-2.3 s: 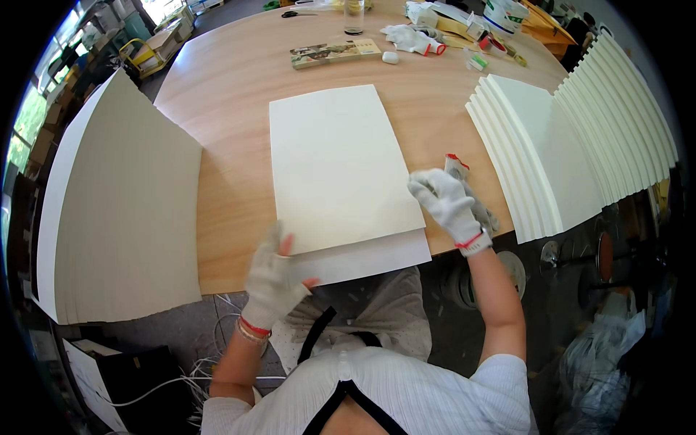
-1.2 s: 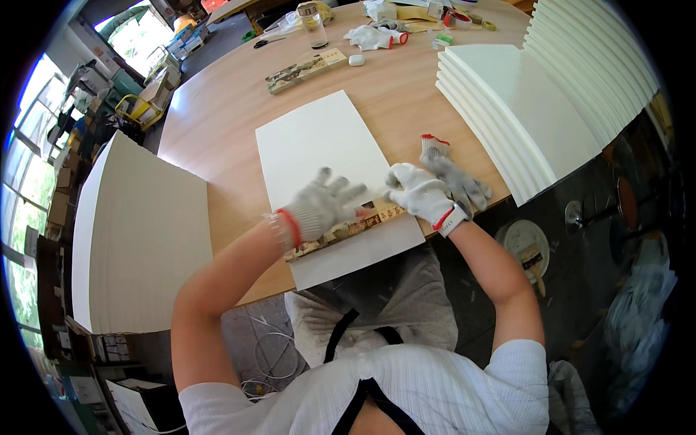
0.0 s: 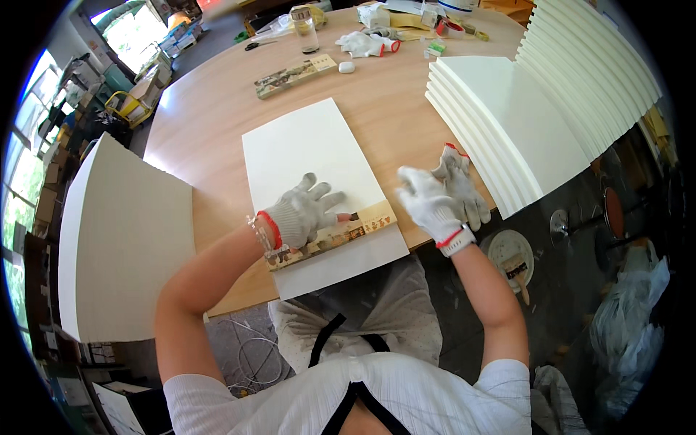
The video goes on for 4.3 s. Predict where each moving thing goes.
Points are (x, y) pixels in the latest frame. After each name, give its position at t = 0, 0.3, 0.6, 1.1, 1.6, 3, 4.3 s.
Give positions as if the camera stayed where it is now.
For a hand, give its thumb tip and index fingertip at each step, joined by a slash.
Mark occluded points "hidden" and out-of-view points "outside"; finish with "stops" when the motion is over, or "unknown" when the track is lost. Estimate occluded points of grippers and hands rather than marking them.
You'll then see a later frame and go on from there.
white paper pad with printed header: (313, 179) (305, 177) (301, 171) (130, 205) (73, 250) (69, 214) (69, 214)
white paper pad with printed header: (520, 116) (520, 116) (520, 116) (520, 116) (520, 116) (545, 117) (312, 182)
left hand: (310, 230)/(344, 216) (313, 254)/(327, 258) (297, 233)/(300, 245) (132, 313)/(104, 280) (73, 312)/(72, 317) (512, 110)/(520, 140) (271, 209)/(269, 211)
right hand: (404, 186)/(406, 173) (363, 171)/(369, 175) (351, 143)/(347, 149) (209, 124)/(203, 111) (81, 197)/(110, 186) (481, 212)/(494, 214) (381, 175)/(377, 173)

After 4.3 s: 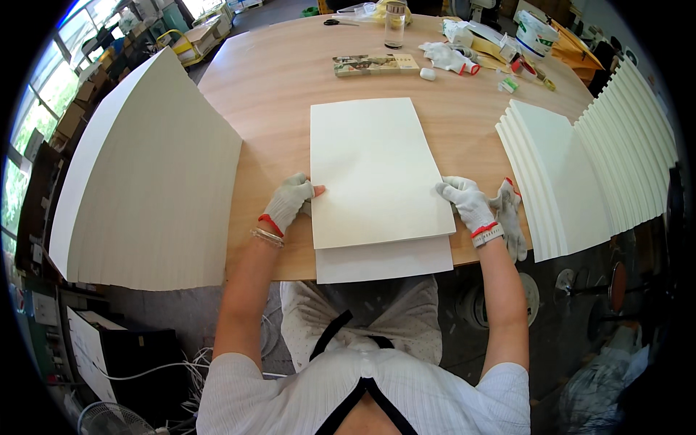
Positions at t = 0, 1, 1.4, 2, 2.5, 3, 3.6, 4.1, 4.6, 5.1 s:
white paper pad with printed header: (375, 172) (374, 173) (374, 170) (375, 168) (371, 167) (375, 161) (376, 165) (367, 163) (349, 167) (104, 110)
grey work glove with red cuff: (509, 217) (509, 217) (509, 217) (509, 217) (509, 217) (312, 240) (506, 210) stops
left hand: (322, 186)/(317, 187) (315, 267)/(306, 239) (339, 279)/(349, 229) (325, 232)/(322, 233) (357, 222)/(408, 218) (356, 226)/(415, 225) (347, 227)/(400, 219) (345, 225)/(352, 240) (314, 218)/(318, 222) (48, 232)/(35, 226)
right hand: (438, 185)/(432, 182) (432, 191)/(434, 191) (428, 226)/(427, 221) (421, 225)/(427, 220) (470, 207)/(478, 193) (317, 267)/(314, 260) (459, 202)/(463, 189) (429, 159)/(417, 175) (413, 147)/(403, 144) (178, 39)/(179, 39)

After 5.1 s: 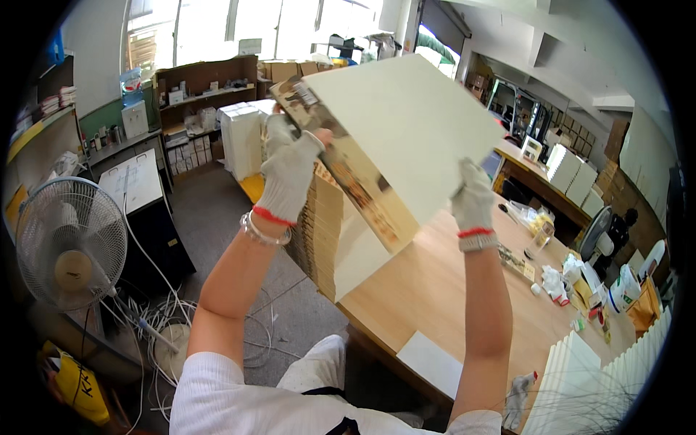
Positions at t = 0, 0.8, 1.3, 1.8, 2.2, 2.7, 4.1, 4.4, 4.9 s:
white paper pad with printed header: (397, 141) (353, 142) (392, 146) stops
white paper pad with printed header: (582, 386) (582, 386) (582, 386) (577, 397) (579, 395) (578, 397) (581, 390) (581, 389) (568, 362)
left hand: (321, 141)/(301, 118) (304, 152)/(275, 140) (488, 364)/(511, 347) (563, 402)/(545, 405) (557, 398)/(549, 403) (543, 420)/(538, 418) (562, 387)/(560, 390) (563, 389)/(562, 391) (548, 329)/(546, 340)
right hand: (466, 165)/(460, 161) (407, 168)/(399, 156) (478, 332)/(483, 316) outside outside outside outside outside (559, 417)/(554, 404)

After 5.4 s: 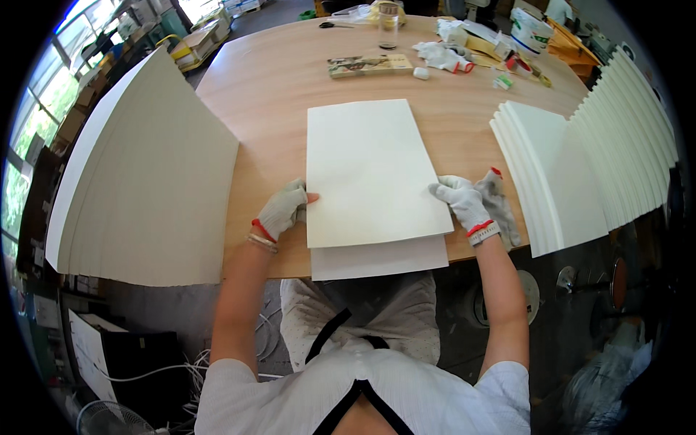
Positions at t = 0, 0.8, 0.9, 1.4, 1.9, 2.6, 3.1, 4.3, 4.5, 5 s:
grey work glove with red cuff: (497, 204) (497, 204) (497, 204) (497, 204) (497, 204) (497, 204) (497, 204) (312, 248) (289, 249) (505, 209)
left hand: (317, 195)/(321, 188) (307, 196)/(293, 185) (308, 163)/(299, 162) (314, 240)/(295, 211) (311, 272)/(302, 239) (336, 277)/(344, 225) (321, 233)/(313, 238) (345, 226)/(407, 226) (347, 227)/(408, 228) (337, 222)/(379, 207)
right hand: (430, 187)/(426, 186) (433, 189)/(431, 186) (432, 189)/(430, 186) (433, 191)/(431, 189) (427, 190)/(428, 191) (418, 231)/(418, 217) (418, 224)/(419, 220) (329, 266)/(329, 254) (309, 268)/(313, 259) (445, 197)/(447, 193)

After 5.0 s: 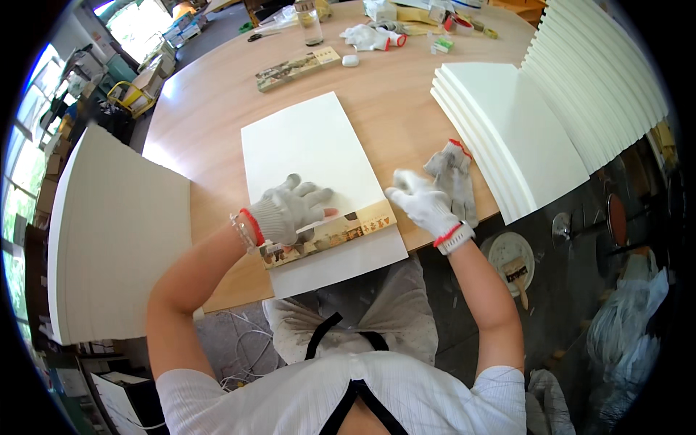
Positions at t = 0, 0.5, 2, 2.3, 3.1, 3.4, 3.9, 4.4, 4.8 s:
white paper pad with printed header: (310, 174) (304, 179) (51, 215) stops
white paper pad with printed header: (514, 125) (514, 125) (514, 125) (514, 125) (515, 121) (509, 117) (507, 122) (506, 98) (348, 164)
left hand: (291, 237)/(328, 211) (289, 241)/(296, 257) (57, 322)/(55, 319) (253, 279)/(242, 268) (505, 129)/(514, 157) (508, 138)/(505, 139) (509, 137)/(514, 147) (484, 93)/(491, 100) (279, 189)/(290, 177)
right hand: (393, 184)/(396, 178) (357, 160)/(350, 167) (134, 183)/(142, 186) (396, 200)/(403, 174) (478, 227)/(489, 226) (500, 222)/(504, 220) (563, 209)/(557, 206) (547, 196)/(527, 179) (431, 155)/(421, 164)

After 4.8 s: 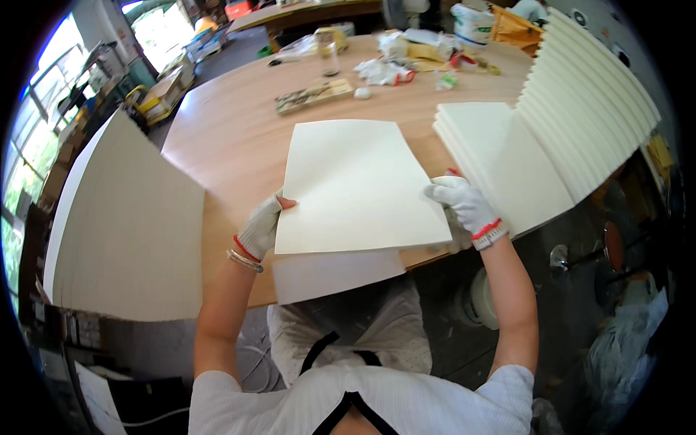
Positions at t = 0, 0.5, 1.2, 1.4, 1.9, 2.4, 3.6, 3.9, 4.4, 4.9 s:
white paper pad with printed header: (357, 187) (319, 200) (317, 201) (319, 198) (319, 194) (324, 194) (320, 190) (318, 193) (308, 196) (229, 171)
grey work glove with red cuff: (457, 217) (457, 217) (457, 217) (457, 217) (457, 217) (457, 217) (365, 252) (458, 207) stops
left hand: (293, 201)/(304, 193) (276, 229)/(275, 229) (284, 295)/(271, 270) (289, 293)/(272, 262) (295, 279)/(296, 256) (288, 258)/(280, 257) (302, 249)/(358, 238) (306, 247)/(334, 228) (297, 253)/(297, 269) (210, 262)/(211, 244)
right hand: (433, 180)/(423, 189) (380, 197)/(379, 195) (378, 203)/(382, 204) (378, 203)/(386, 203) (380, 230)/(377, 229) (370, 237)/(378, 226) (377, 262)/(384, 258) (404, 208)/(408, 201) (363, 178)/(359, 188) (322, 137)/(313, 120)

